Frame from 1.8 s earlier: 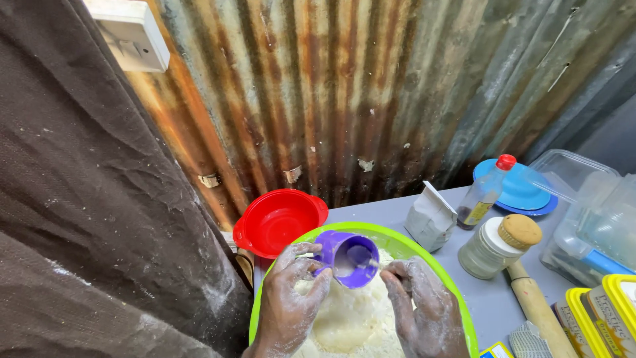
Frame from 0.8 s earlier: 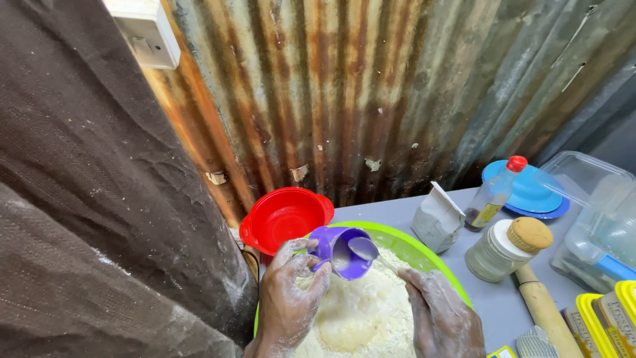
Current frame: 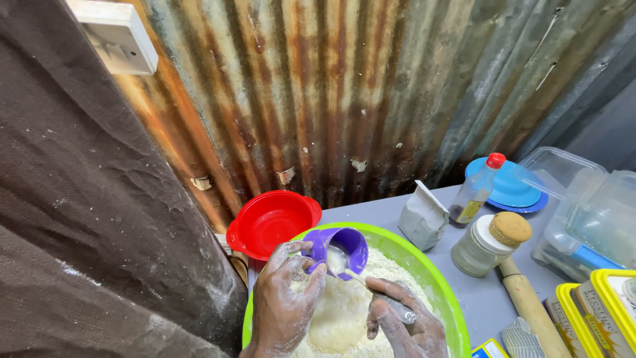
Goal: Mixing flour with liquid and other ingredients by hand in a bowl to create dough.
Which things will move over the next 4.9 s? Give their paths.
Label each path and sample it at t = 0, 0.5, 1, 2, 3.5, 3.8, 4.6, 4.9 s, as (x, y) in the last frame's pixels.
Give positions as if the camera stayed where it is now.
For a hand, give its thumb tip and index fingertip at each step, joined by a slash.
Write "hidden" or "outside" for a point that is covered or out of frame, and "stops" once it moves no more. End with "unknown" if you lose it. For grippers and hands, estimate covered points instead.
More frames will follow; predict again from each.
metal spoon: (362, 281) (368, 293) (377, 278) (372, 271) (394, 257) (410, 245) (399, 246) (386, 249)
left hand: (322, 268)/(317, 272) (316, 270)/(312, 269) (319, 272)/(313, 274) (322, 272)/(315, 272) (318, 271)/(314, 260) (314, 272)/(315, 253) (312, 268)/(314, 251) (312, 268)/(313, 262)
right hand: (378, 302)/(369, 283) (377, 314)/(371, 301) (385, 300)/(381, 286) (380, 291)/(377, 279) (400, 266)/(391, 261) (424, 254)/(417, 255) (410, 254)/(407, 261) (393, 262)/(391, 267)

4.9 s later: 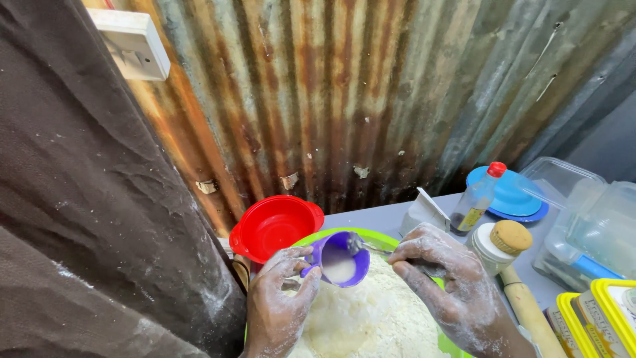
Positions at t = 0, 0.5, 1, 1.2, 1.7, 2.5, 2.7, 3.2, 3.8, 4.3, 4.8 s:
purple plastic cup: (341, 259) (341, 260) (341, 260) (343, 262) (333, 255) (333, 246) (332, 247) (332, 250) (332, 246) (334, 250) (334, 258)
metal spoon: (390, 253) (372, 265) (362, 262) (355, 273) (385, 281) (385, 279) (381, 282) (382, 282) (389, 287) (384, 284) (402, 272)
left hand: (316, 271)/(316, 265) (316, 272)/(314, 278) (319, 274)/(316, 277) (321, 275)/(318, 277) (313, 269)/(310, 264) (319, 267)/(312, 267) (319, 267)/(312, 268) (323, 269)/(315, 268) (318, 265)/(310, 265) (323, 267)/(312, 266) (321, 270)/(308, 271)
right hand: (396, 265)/(394, 271) (377, 278)/(375, 282) (363, 269)/(360, 268) (361, 272)/(356, 287) (399, 295)/(393, 292) (394, 279)/(392, 284) (392, 279)/(387, 285) (397, 275)/(390, 284) (411, 287)/(402, 291) (408, 286)/(393, 291) (421, 275)/(418, 269)

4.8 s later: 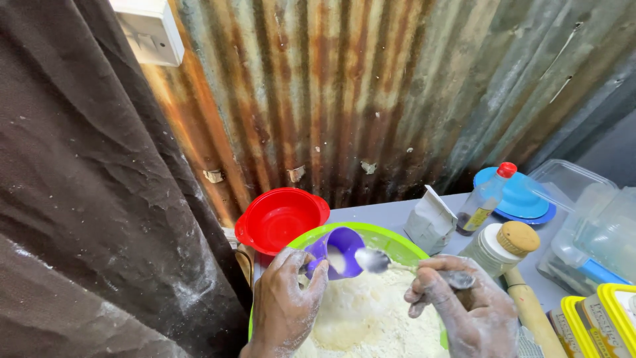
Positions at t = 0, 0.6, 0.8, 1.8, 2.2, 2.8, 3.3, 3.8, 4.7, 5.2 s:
purple plastic cup: (339, 253) (356, 276) (357, 276) (356, 272) (356, 270) (359, 279) (360, 294) (370, 301) (359, 275) (357, 265)
metal spoon: (407, 268) (406, 266) (408, 275) (401, 272) (396, 274) (403, 260) (410, 244) (407, 249) (375, 264) (384, 252)
left hand: (325, 264)/(312, 264) (337, 277)/(331, 269) (336, 279)/(332, 271) (343, 282)/(334, 275) (343, 282)/(338, 272) (346, 291)/(340, 276) (340, 296)/(340, 290) (346, 302)/(352, 289) (334, 276)/(329, 270) (340, 280)/(324, 279)
right hand: (426, 272)/(423, 266) (427, 245)/(424, 253) (430, 252)/(424, 257) (419, 249)/(413, 256) (406, 254)/(408, 265) (417, 243)/(418, 252) (434, 233)/(422, 242) (430, 224)/(420, 236) (388, 273)/(376, 268) (391, 252)/(391, 252)

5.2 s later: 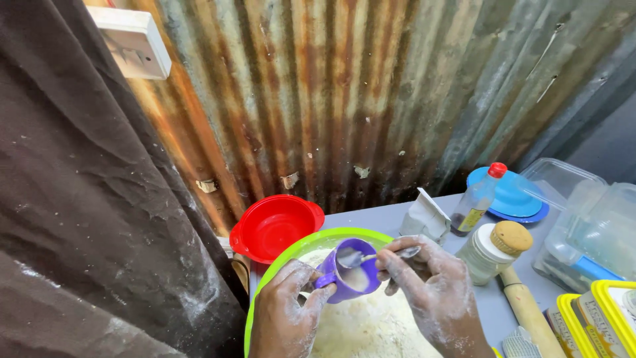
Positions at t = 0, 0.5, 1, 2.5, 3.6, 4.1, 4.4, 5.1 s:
purple plastic cup: (351, 270) (357, 276) (353, 275) (333, 232) (352, 237) (353, 196) (358, 200) (359, 204)
metal spoon: (376, 256) (382, 252) (372, 265) (411, 290) (400, 250) (409, 236) (406, 255) (390, 264)
left hand: (334, 286)/(318, 285) (329, 291)/(327, 275) (328, 289)/(326, 281) (299, 268)/(308, 265) (333, 258)/(333, 252) (339, 209)/(331, 218) (347, 210)/(333, 218) (408, 228)/(399, 241)
right hand: (383, 255)/(383, 256) (395, 245)/(392, 249) (377, 259)/(376, 262) (432, 310)/(422, 293) (426, 248)/(416, 248) (435, 248)/(424, 237) (434, 253)/(421, 250) (392, 244)/(384, 252)

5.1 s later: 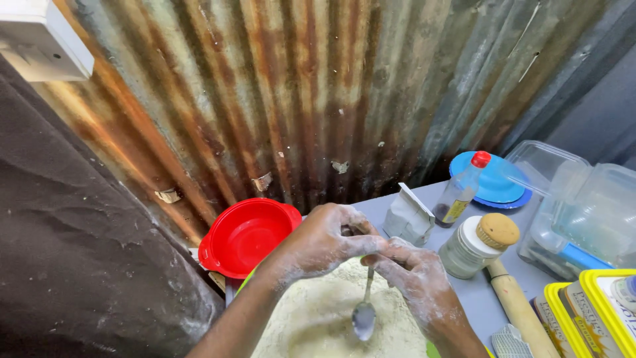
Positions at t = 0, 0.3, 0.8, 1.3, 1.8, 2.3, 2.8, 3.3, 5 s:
metal spoon: (369, 283) (361, 286) (352, 278) (331, 261) (311, 213) (311, 208) (302, 205) (308, 215) (310, 214)
clear bottle with red flip cap: (459, 192) (459, 192) (459, 192) (459, 192) (459, 192) (459, 192) (459, 192) (459, 192) (473, 183)
left hand: (386, 244)/(377, 258) (367, 245)/(359, 255) (354, 241)/(345, 252) (330, 232)/(316, 246) (296, 182)/(296, 195) (299, 205)/(303, 206) (282, 200)/(289, 202) (295, 198)/(299, 200) (495, 135)/(484, 146)
right hand: (370, 258)/(363, 267) (355, 272)/(350, 283) (344, 303)/(348, 309) (362, 313)/(353, 311) (355, 299)/(354, 308) (367, 299)/(349, 304) (348, 310)/(350, 314) (353, 321)/(344, 320) unknown

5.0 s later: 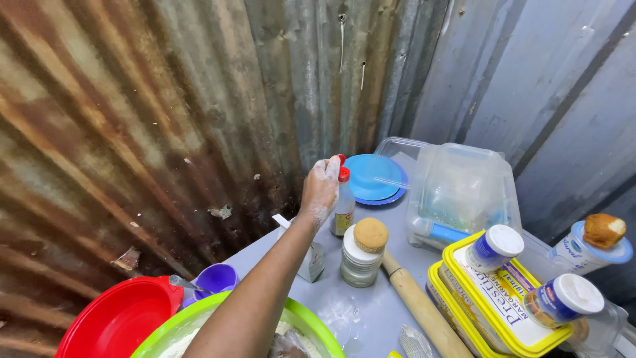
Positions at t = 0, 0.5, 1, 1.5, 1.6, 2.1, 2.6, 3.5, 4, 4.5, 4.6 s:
clear bottle with red flip cap: (343, 204) (345, 202) (195, 213) outside outside outside outside outside outside outside outside
left hand: (340, 157)/(341, 166) (357, 213)/(343, 195) (226, 231)/(203, 187) outside outside outside outside outside outside outside outside

